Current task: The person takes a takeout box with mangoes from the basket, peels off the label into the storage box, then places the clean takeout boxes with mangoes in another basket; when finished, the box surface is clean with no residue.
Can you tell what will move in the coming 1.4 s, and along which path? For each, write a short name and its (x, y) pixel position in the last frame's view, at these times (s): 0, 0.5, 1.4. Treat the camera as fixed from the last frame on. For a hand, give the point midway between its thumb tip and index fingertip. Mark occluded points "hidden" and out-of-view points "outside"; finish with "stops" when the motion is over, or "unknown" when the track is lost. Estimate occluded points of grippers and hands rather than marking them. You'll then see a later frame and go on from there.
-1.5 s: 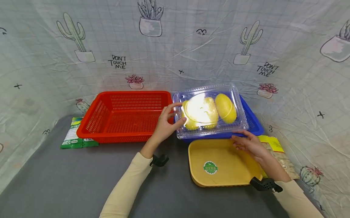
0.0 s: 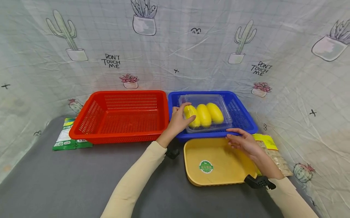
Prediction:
clear plastic takeout box with three mangoes: (205, 113) (209, 115) (209, 118)

